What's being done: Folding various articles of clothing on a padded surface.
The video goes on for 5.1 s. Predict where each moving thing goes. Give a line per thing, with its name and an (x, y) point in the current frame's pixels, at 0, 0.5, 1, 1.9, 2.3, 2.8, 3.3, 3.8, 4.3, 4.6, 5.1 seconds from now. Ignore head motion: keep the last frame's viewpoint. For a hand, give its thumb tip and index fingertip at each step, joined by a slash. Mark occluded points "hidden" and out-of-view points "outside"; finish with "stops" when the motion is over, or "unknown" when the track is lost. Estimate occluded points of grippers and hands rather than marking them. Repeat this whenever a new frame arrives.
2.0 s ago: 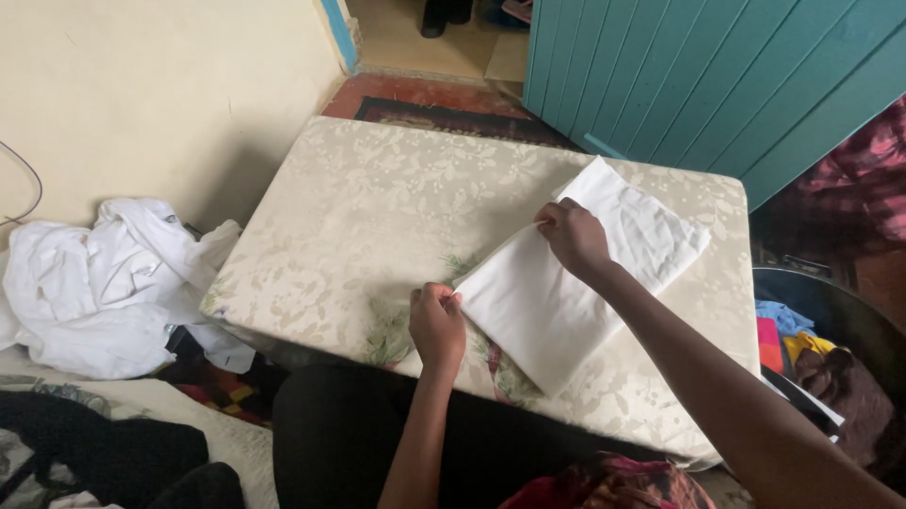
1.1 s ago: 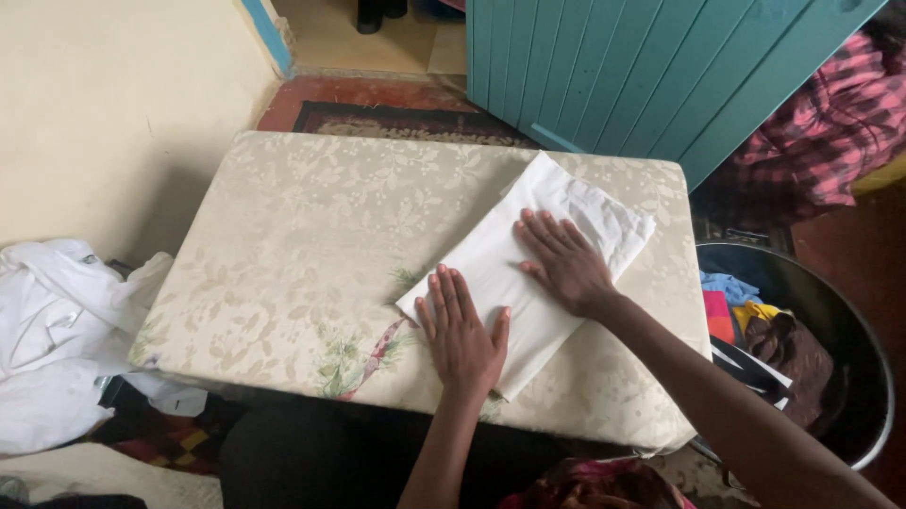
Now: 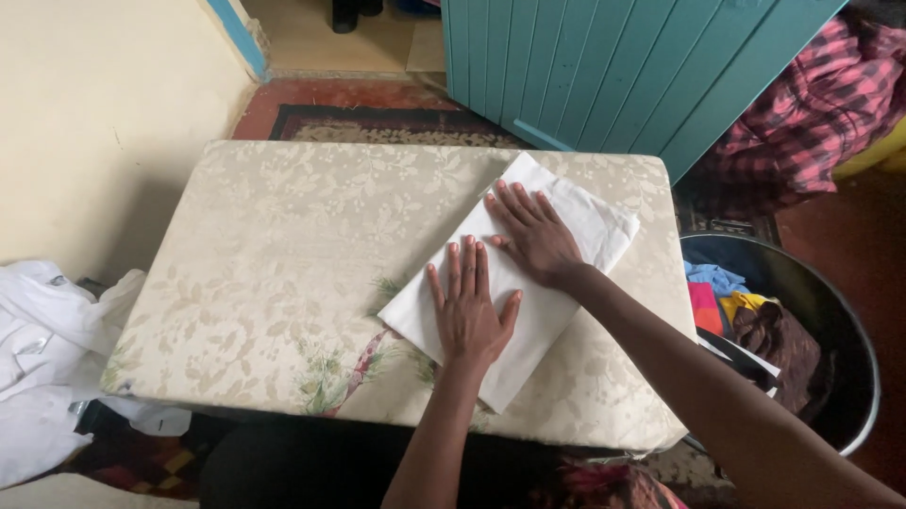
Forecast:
white cloth: (510, 276) (514, 276) (513, 272) (512, 274) (518, 279) (513, 275) (513, 269) (491, 295) (512, 283) (518, 282) (522, 284)
left hand: (517, 291)/(474, 243) (489, 283)/(437, 242) (459, 283)/(425, 246) (506, 319)/(464, 279) (450, 319)/(407, 286) (429, 345)/(405, 336) (443, 317)/(434, 316) (365, 305)/(370, 302) (512, 224)/(505, 218) (539, 317)/(519, 274) (520, 302)/(492, 257)
right hand: (492, 242)/(490, 195) (504, 187)/(508, 147) (457, 251)/(441, 215) (513, 278)/(505, 234) (563, 249)/(573, 199) (503, 386)/(473, 329) (491, 381)/(463, 337) (459, 390)/(433, 363) (576, 296)/(578, 277) (590, 297)/(595, 279) (513, 291)/(500, 259)

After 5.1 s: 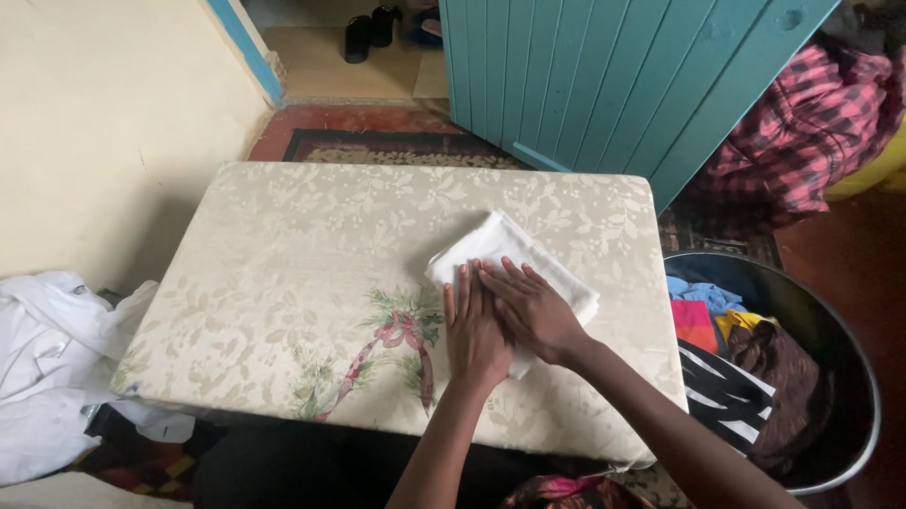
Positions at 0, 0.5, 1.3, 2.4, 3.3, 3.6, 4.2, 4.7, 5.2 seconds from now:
white cloth: (511, 290) (508, 288) (505, 281) (510, 284) (473, 305) (467, 309) (467, 310) stops
left hand: (509, 308)/(482, 265) (512, 297)/(464, 248) (510, 307)/(478, 266) (548, 334)/(544, 290) (411, 304)/(417, 298) (399, 309)/(393, 302) (484, 317)/(467, 273) (460, 304)/(431, 264) (443, 301)/(405, 266)
right hand: (501, 296)/(489, 266) (483, 244)/(478, 210) (520, 292)/(522, 248) (634, 294)/(630, 275) (646, 283)/(632, 263) (598, 290)/(593, 282) (482, 318)/(466, 282) (487, 296)/(499, 253) (490, 295)/(515, 251)

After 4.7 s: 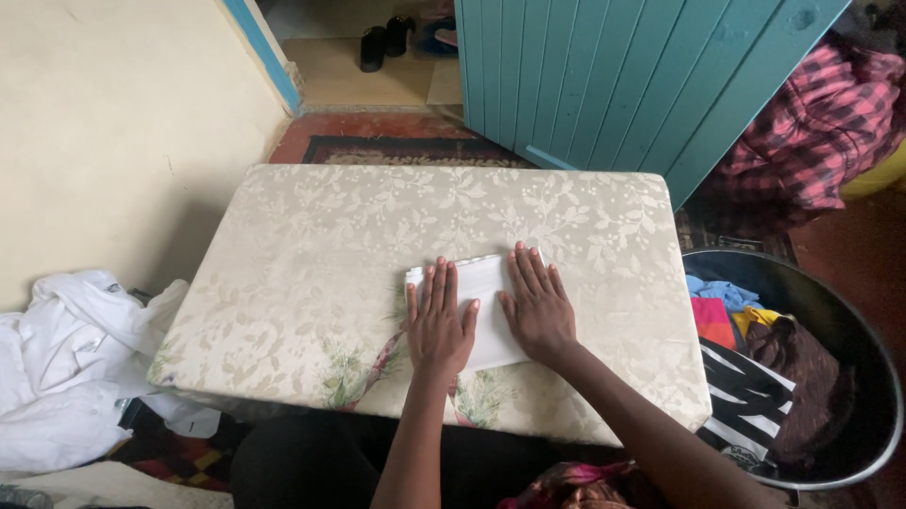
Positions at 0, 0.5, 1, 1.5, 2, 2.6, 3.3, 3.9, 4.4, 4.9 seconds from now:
white cloth: (481, 311) (485, 314) (482, 312) (481, 311) (482, 312) (483, 310) (506, 301) (748, 341) (842, 298) (691, 316)
left hand: (476, 302)/(448, 264) (459, 299)/(423, 266) (457, 298)/(413, 265) (456, 299)/(413, 266) (454, 299)/(410, 267) (424, 310)/(400, 291) (473, 290)/(453, 273) (758, 317)/(750, 272) (657, 365)/(629, 301) (672, 363)/(643, 294)
right hand: (502, 294)/(514, 253) (505, 293)/(529, 251) (505, 290)/(529, 248) (506, 290)/(530, 250) (506, 290)/(537, 251) (508, 290)/(540, 251) (532, 288)/(561, 247) (735, 337)/(704, 289) (876, 302)/(844, 296) (698, 320)/(733, 302)

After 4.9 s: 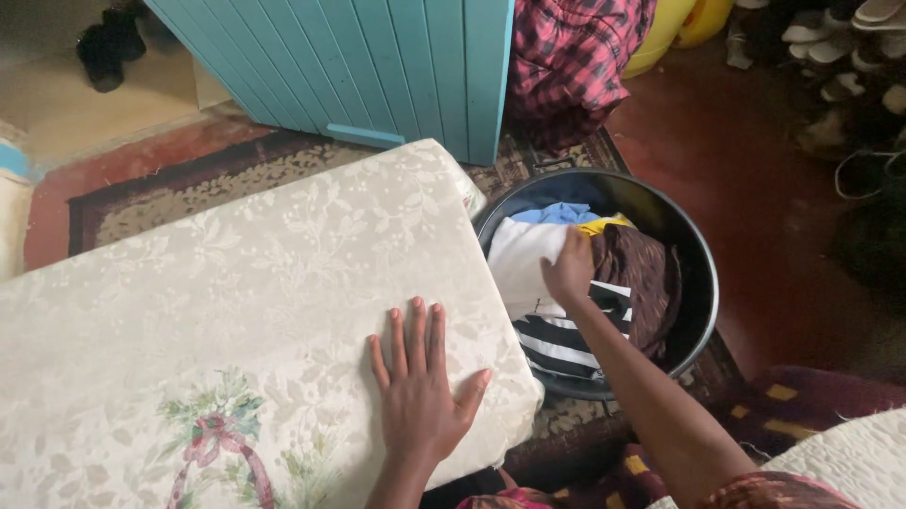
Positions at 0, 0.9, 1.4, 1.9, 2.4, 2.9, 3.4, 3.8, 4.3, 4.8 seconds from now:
white cloth: (528, 264) (550, 269) stops
black printed T-shirt: hidden hidden outside outside outside outside outside outside (177, 369) (254, 373)
left hand: (486, 370)/(430, 306) (492, 371)/(429, 311) (405, 438)/(370, 401) outside outside outside outside outside outside (274, 431)/(266, 406)
right hand: (539, 261)/(564, 229) (495, 217)/(485, 225) (333, 337)/(322, 283) (228, 428)/(205, 388) outside outside outside unknown

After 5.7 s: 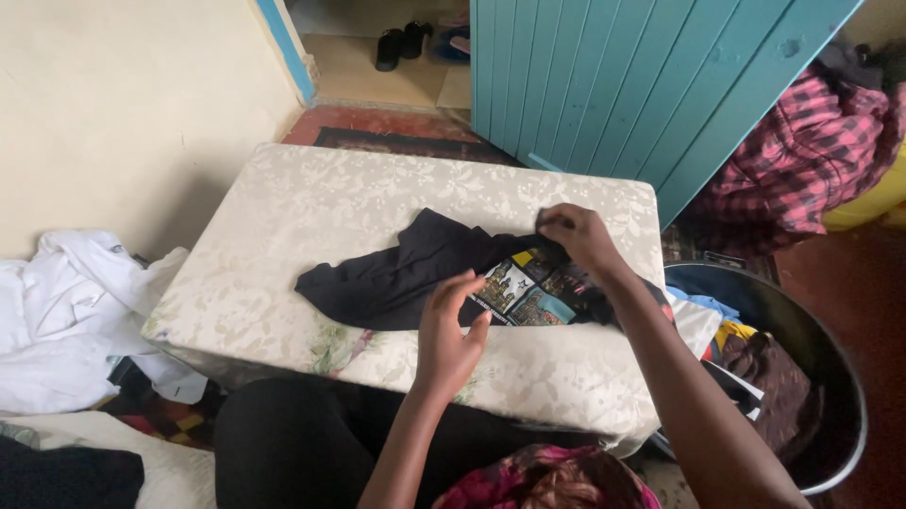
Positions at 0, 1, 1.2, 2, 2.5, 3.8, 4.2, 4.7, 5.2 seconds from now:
black printed T-shirt: (467, 279) (527, 287) (531, 302) (271, 84) (391, 272) (456, 257) stops
left hand: (487, 313)/(480, 284) (561, 381)/(521, 347) (582, 468)/(563, 412) (210, 168)/(174, 170) (502, 385)/(494, 370) (593, 350)/(590, 338) (508, 332)/(501, 318) (473, 338)/(470, 336) (444, 310)/(430, 298)
right hand: (543, 235)/(542, 227) (692, 158)/(647, 169) (742, 130)/(689, 115) (412, 4)/outside (545, 257)/(538, 234) (613, 224)/(623, 214) (541, 336)/(542, 311) (475, 366)/(477, 331) (523, 359)/(482, 322)

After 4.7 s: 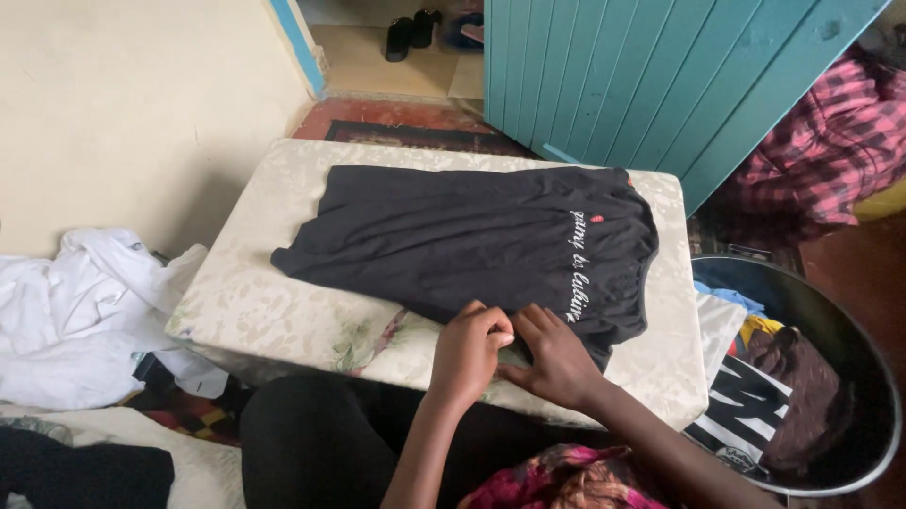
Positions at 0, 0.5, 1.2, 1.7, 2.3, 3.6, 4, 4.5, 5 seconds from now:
black printed T-shirt: (478, 247) (483, 246) (485, 238) (503, 257) (455, 182) (451, 257) (459, 258) stops
left hand: (505, 336)/(502, 334) (472, 306)/(456, 293) (347, 255)/(263, 263) (375, 199)/(368, 173) (284, 210)/(244, 180) (599, 380)/(590, 356) (614, 385)/(608, 362) (613, 403)/(613, 374) (599, 391)/(608, 380)
right hand: (507, 365)/(509, 328) (558, 358)/(515, 320) (653, 270)/(636, 270) (626, 223)/(634, 223) (575, 273)/(568, 259) (633, 208)/(638, 211) (647, 192)/(655, 194) (665, 224)/(673, 211) (627, 317)/(615, 298)

